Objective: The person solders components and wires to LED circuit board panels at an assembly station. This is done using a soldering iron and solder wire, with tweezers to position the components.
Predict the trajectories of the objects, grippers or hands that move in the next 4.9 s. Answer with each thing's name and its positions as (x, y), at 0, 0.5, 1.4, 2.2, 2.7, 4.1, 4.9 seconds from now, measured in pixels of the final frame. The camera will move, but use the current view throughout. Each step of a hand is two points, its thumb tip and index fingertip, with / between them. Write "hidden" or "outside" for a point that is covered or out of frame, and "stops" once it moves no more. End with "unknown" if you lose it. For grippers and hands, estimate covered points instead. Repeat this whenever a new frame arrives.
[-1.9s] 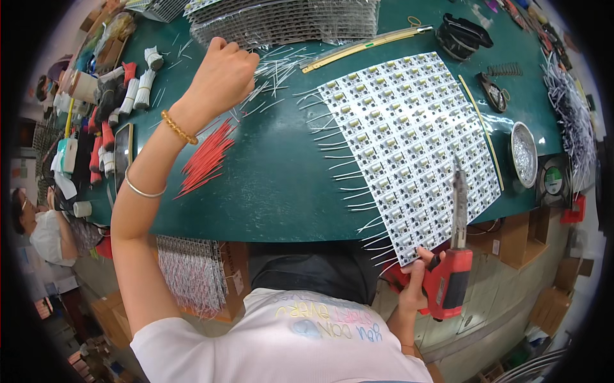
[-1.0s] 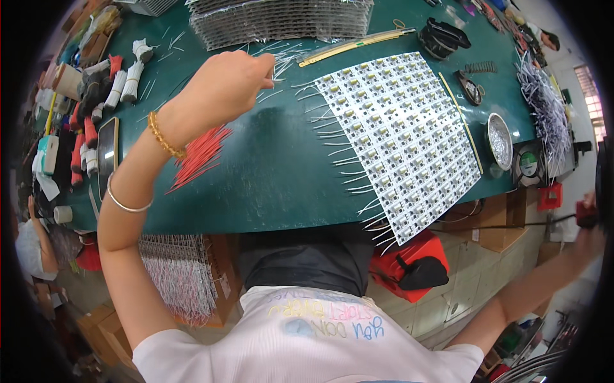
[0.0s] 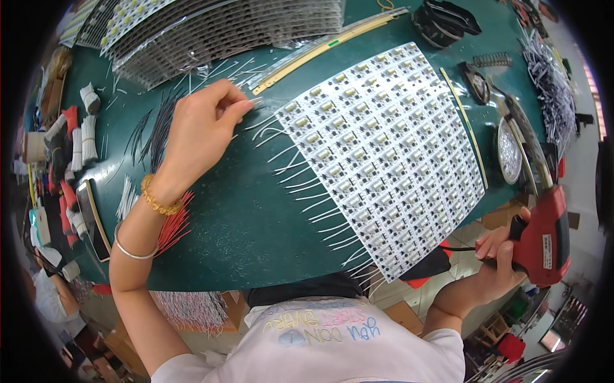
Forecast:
red soldering gun: (545, 235) (498, 257) (481, 261) (479, 266) (476, 270) stops
plain bamboo strip: (317, 54) (317, 54) (341, 37) (339, 97) (315, 206) (346, 182) (348, 176)
bamboo strip with green tape: (330, 44) (330, 44) (351, 36) (356, 94) (351, 192) (370, 154) (370, 154)
few short white wires: (255, 101) (230, 105) hidden hidden hidden hidden hidden
left hand: (245, 104)/(239, 106) (239, 104)/(232, 98) (266, 68)/(275, 61) (270, 106)/(280, 97) (292, 131)/(311, 124) (300, 133)/(321, 127) (319, 191)/(345, 166)
right hand: (506, 238)/(522, 206) (469, 250)/(488, 234) (454, 251)/(470, 235) (452, 255)/(468, 239) (452, 259)/(466, 243) (449, 256)/(462, 241) (448, 260)/(461, 243)

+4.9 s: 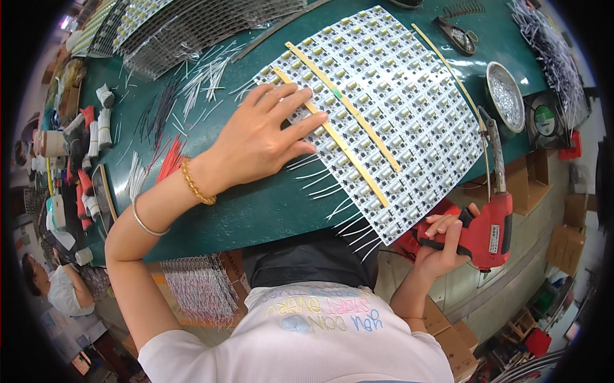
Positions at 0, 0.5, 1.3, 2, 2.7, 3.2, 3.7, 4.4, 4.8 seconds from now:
red soldering gun: (490, 230) (481, 238) (474, 213) (470, 193) (474, 196) (474, 194) (487, 177) (483, 178) (488, 188)
left hand: (302, 146)/(323, 117) (284, 88)/(289, 68) (266, 76)/(268, 62) (271, 74)/(273, 57) (268, 71)/(276, 59) (262, 54)/(270, 47) (286, 48)/(294, 43) (275, 45)/(287, 36) (266, 38)/(281, 29)
right hand: (457, 221)/(471, 203) (445, 246)/(452, 212) (444, 241)/(436, 199) (441, 216)/(431, 183) (447, 220)/(436, 187) (445, 216)/(437, 183) (453, 201)/(449, 167) (450, 200)/(443, 168) (456, 206)/(449, 173)

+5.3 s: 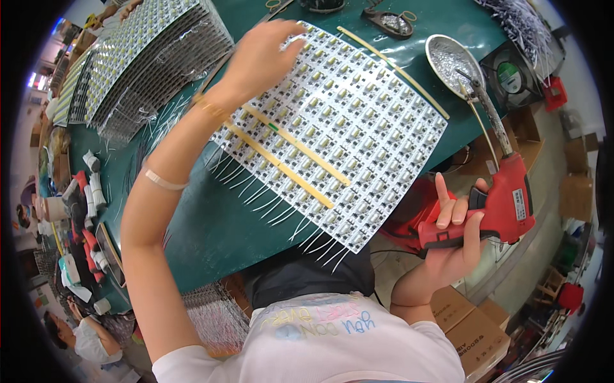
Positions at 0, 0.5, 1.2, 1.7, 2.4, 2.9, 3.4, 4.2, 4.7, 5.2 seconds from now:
red soldering gun: (508, 199) (508, 207) (500, 205) (480, 168) (448, 133) (478, 165) (498, 190) (493, 177) (481, 174) (480, 175)
bamboo strip with green tape: (397, 69) (402, 67) (301, 124) (310, 115) (300, 114) stops
thin gray metal strip: hidden hidden hidden hidden hidden (253, 29) (243, 24) (347, 115) (335, 106) (334, 107)
left hand: (297, 40)/(302, 30) (338, 36)/(346, 34) (251, 67)/(252, 71) (252, 70)/(254, 73) (235, 61)/(244, 62) (215, 71)/(212, 65) (187, 68)/(183, 68) (301, 76)/(293, 73) (252, 51)/(251, 51) (242, 46)/(243, 46)
right hand: (482, 214)/(479, 181) (483, 213)/(485, 188) (470, 214)/(474, 187) (447, 191)/(443, 158) (424, 163)/(413, 135) (447, 191)/(442, 156) (471, 203)/(469, 173) (461, 189)/(465, 163) (447, 187)/(452, 161) (445, 186)/(451, 162)

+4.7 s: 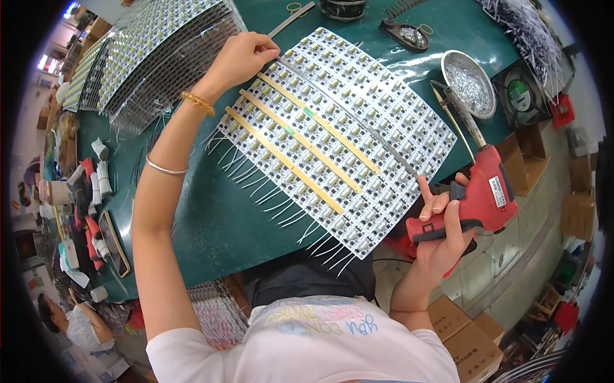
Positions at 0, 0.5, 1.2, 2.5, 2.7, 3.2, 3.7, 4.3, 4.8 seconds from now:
red soldering gun: (488, 190) (487, 191) (492, 203) (492, 210) (495, 215) (491, 218) (493, 219) (496, 224) (505, 239)
thin gray metal strip: (283, 25) (283, 25) (283, 25) (283, 25) (283, 25) (261, 43) (253, 53) (217, 35) (371, 104)
left hand: (272, 53)/(271, 52) (263, 47)/(263, 47) (272, 54)/(269, 52) (267, 50)/(270, 52) (247, 40)/(244, 42) (242, 57)/(239, 55) (238, 62)/(236, 60) (207, 51)/(206, 49) (353, 81)/(349, 78)
right hand: (455, 200)/(461, 175) (453, 199)/(460, 177) (461, 209)/(467, 187) (461, 216)/(469, 192) (463, 218)/(471, 195) (461, 221)/(469, 197) (464, 220)/(472, 198) (467, 223)/(475, 200) (476, 230)/(487, 211)

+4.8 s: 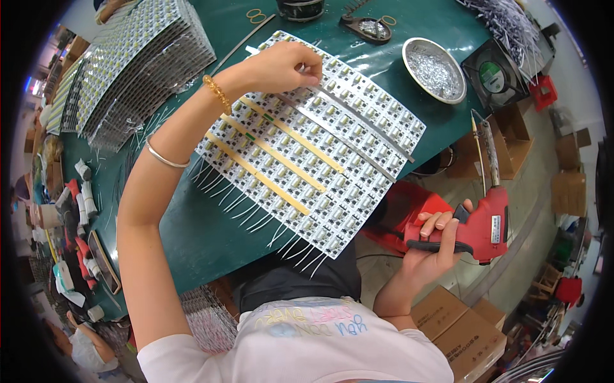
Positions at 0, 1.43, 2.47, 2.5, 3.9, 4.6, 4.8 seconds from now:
red soldering gun: (487, 226) (470, 181) (484, 214) (486, 215) (486, 174) (479, 163) (478, 163)
thin gray metal strip: (235, 48) (235, 48) (220, 41) (223, 39) (349, 86) (353, 85) (354, 84)
left hand: (316, 81)/(313, 79) (247, 47)/(254, 46) (208, 60)/(206, 53) (206, 58)/(207, 50) (264, 39)/(269, 33) stops
right hand: (455, 219)/(466, 199) (430, 181)/(442, 159) (449, 205)/(464, 184) (451, 206)/(466, 185) (453, 177)/(461, 152) (444, 166)/(452, 143) (444, 166)/(451, 143)

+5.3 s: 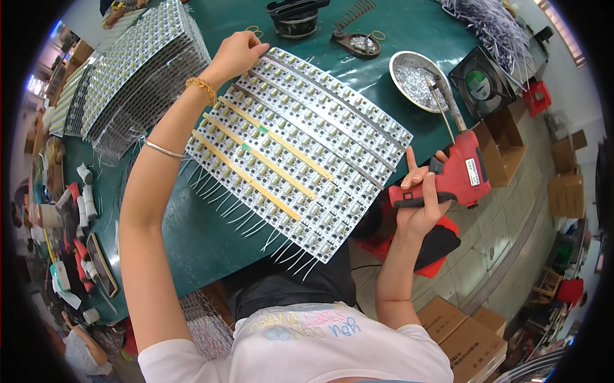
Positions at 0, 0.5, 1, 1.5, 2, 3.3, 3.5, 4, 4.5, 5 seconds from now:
red soldering gun: (465, 169) (464, 170) (464, 171) (465, 175) (466, 176) (466, 173) (465, 174) (466, 175) (473, 212) (431, 285)
left hand: (264, 49)/(255, 51) (265, 54)/(264, 53) (267, 58)/(263, 53) (254, 51)/(261, 49) (254, 47)/(262, 48) (256, 47)/(261, 50) (256, 48)/(260, 51) (259, 48)/(262, 51) (188, 74)/(190, 74) (125, 187)/(128, 179)
right hand: (429, 173)/(439, 152) (429, 172)/(439, 152) (428, 173)/(440, 152) (427, 175)/(440, 155) (429, 176)/(440, 156) (429, 175)/(438, 154) (428, 177)/(438, 155) (429, 177)/(440, 156) (433, 206)/(452, 184) (386, 274)/(412, 250)

